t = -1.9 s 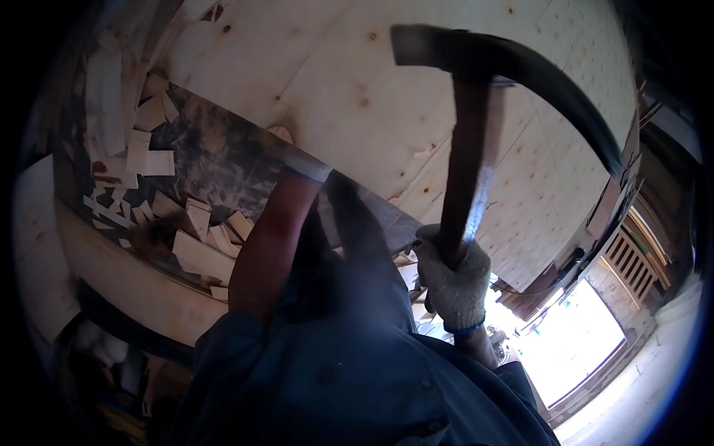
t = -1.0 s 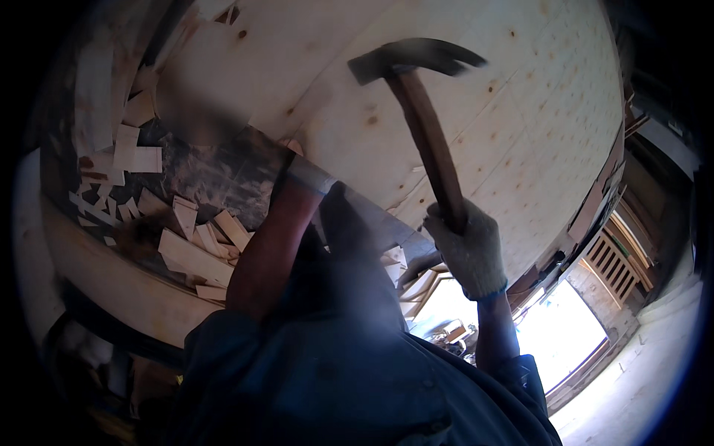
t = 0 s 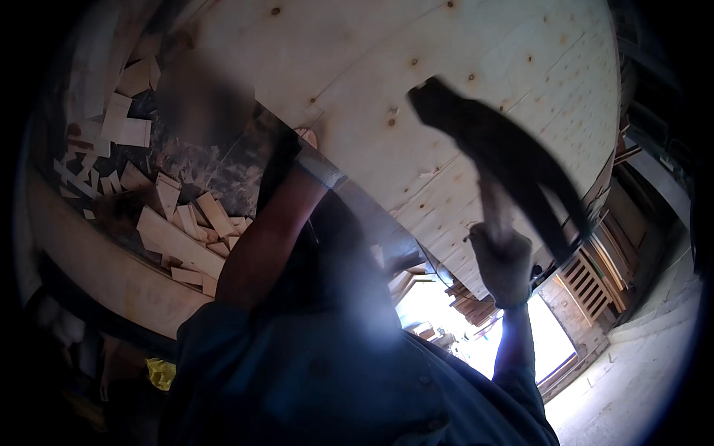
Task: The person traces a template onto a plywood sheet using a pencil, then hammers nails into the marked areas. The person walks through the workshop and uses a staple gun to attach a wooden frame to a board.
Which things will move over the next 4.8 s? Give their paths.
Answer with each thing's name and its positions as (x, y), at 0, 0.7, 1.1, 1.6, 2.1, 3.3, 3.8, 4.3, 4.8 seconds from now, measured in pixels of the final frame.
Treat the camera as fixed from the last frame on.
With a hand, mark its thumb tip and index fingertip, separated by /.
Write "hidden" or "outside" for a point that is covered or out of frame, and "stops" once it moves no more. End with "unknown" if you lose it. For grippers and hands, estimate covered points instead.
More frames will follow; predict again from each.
claw hammer with wooden handle: (494, 184) (476, 186) (443, 176) (400, 200) (397, 205) (370, 204) (430, 265) (508, 269) (499, 281)
left hand: (380, 133)/(377, 91) (381, 134)/(374, 88) (374, 136)/(367, 89) (297, 98)/(322, 85) (264, 93)/(308, 73) (292, 152)/(304, 166) (430, 294)/(427, 294) (504, 302)/(498, 303) (443, 304)/(436, 305)
right hand: (477, 240)/(482, 239) (473, 229)/(479, 224) (450, 235)/(453, 234) (412, 263)/(416, 260) (415, 273)/(418, 265) (377, 275)/(374, 259) (401, 334)/(396, 325) (477, 312)/(475, 309) (349, 318)/(344, 320)

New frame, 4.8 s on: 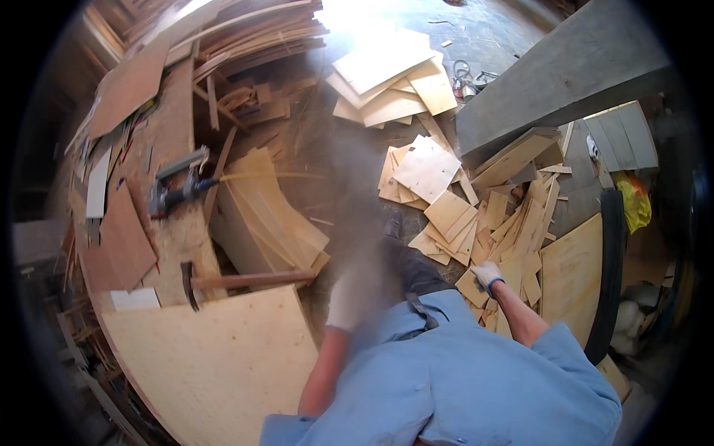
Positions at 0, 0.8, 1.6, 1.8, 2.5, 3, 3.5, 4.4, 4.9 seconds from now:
left hand: (353, 270)/(362, 269) (353, 98)/(356, 102) outside outside (345, 12)/(345, 18) outside outside unknown
right hand: (470, 268)/(474, 277) (488, 110)/(487, 115) (440, 79)/(440, 86) (451, 56)/(452, 63) outside outside outside outside outside

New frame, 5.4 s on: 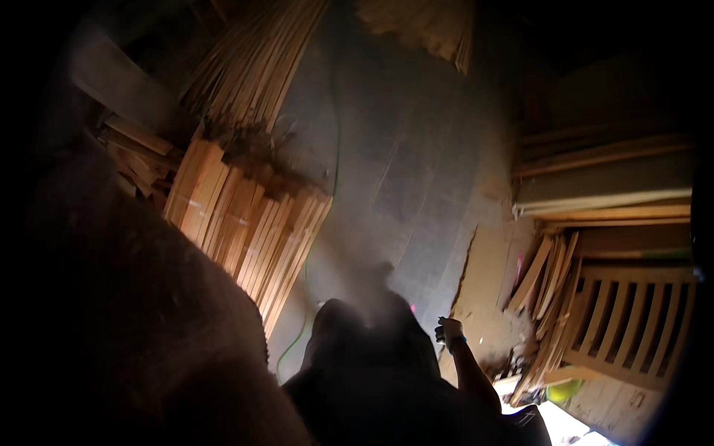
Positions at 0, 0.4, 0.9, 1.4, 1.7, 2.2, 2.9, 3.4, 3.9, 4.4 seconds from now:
left hand: (121, 350)/(77, 227) outside (362, 18)/(362, 24) (310, 93)/(313, 97) (310, 30)/(311, 35) outside outside outside outside outside
right hand: (439, 320)/(439, 322) (475, 182)/(476, 192) (432, 162)/(435, 167) (434, 38)/(435, 40) (404, 31)/(404, 35) (388, 11)/(389, 11) outside outside outside outside

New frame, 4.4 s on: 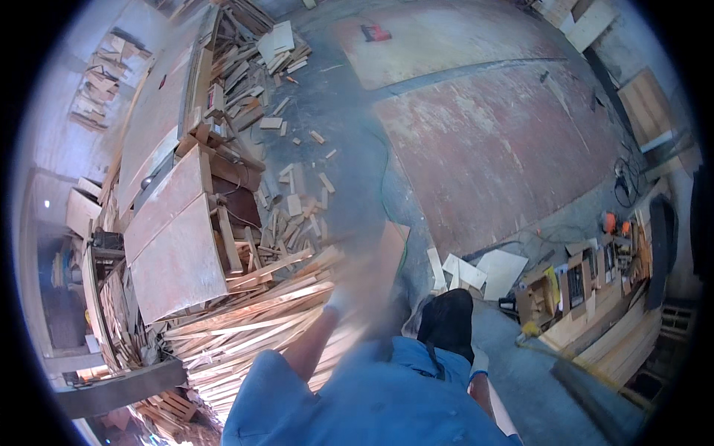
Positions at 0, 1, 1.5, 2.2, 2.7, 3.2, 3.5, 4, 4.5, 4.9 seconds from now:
red-handled pliers: (163, 81) (163, 81) (163, 81) (163, 81) (163, 81) (163, 81) (163, 81) (159, 80) (144, 71) (178, 64)
left hand: (357, 295)/(358, 295) (410, 181)/(407, 186) (398, 111)/(396, 116) (359, 123)/(357, 128) (203, 73)/(200, 78) (198, 68)/(194, 73) (195, 71)/(192, 77) (202, 73)/(196, 78) (196, 71)/(193, 77) (190, 93)/(186, 86)
right hand: (469, 349)/(470, 349) (511, 141)/(513, 146) (473, 64)/(476, 65) (393, 51)/(398, 51) (261, 53)/(263, 55) (183, 66)/(186, 66) (167, 83)/(167, 81) (169, 90)/(173, 87) (150, 86)/(154, 85) (198, 57)/(199, 57)

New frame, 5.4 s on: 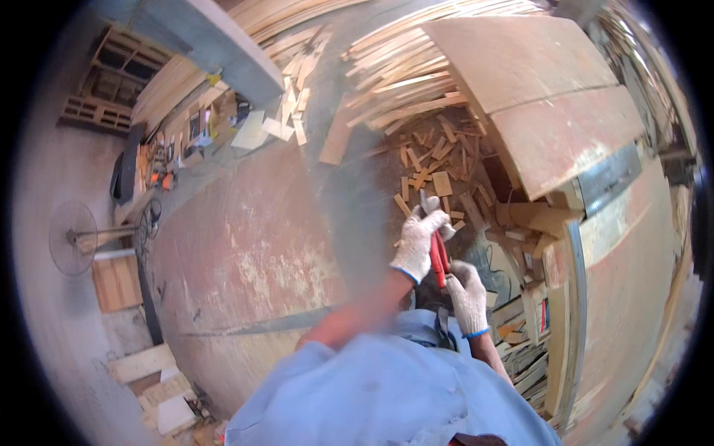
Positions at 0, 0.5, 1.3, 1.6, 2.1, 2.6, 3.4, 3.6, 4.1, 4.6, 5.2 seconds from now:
red-handled pliers: (436, 245) (341, 171) (391, 122) (358, 22) outside outside outside outside outside outside outside
left hand: (442, 214)/(436, 204) (335, 179)/(335, 177) (256, 90)/(258, 93) (257, 93)/(257, 98) (293, 8)/(294, 12) outside outside outside outside outside outside
right hand: (449, 280)/(453, 265) (338, 186)/(342, 189) (380, 141)/(381, 144) (355, 31)/(357, 33) outside outside outside outside outside outside outside

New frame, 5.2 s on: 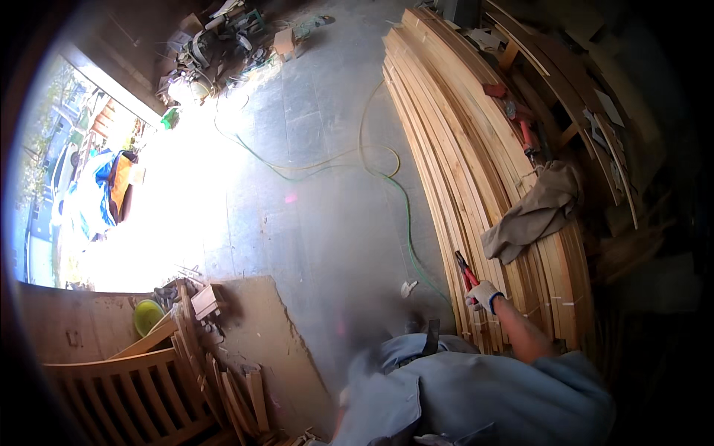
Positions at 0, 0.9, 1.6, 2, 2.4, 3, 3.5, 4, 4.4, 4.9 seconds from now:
red-handled pliers: (469, 275) hidden (374, 70) (380, 48) (408, 13) (428, 18) (451, 13) (475, 15) (493, 31) (542, 44)
left hand: (355, 387)/(355, 387) (278, 145)/(281, 148) (297, 35)/(298, 38) (323, 24)/(323, 27) (357, 4)/(357, 9) outside outside outside (476, 2)/(475, 3) (534, 8)/(534, 10)
right hand: (467, 296)/(468, 295) (397, 143)/(400, 149) (369, 69)/(367, 75) (373, 46)/(373, 51) (400, 11)/(401, 14) (420, 14)/(420, 17) (444, 7)/(443, 10) (468, 9)/(468, 11) (488, 26)/(487, 30) (539, 40)/(538, 43)

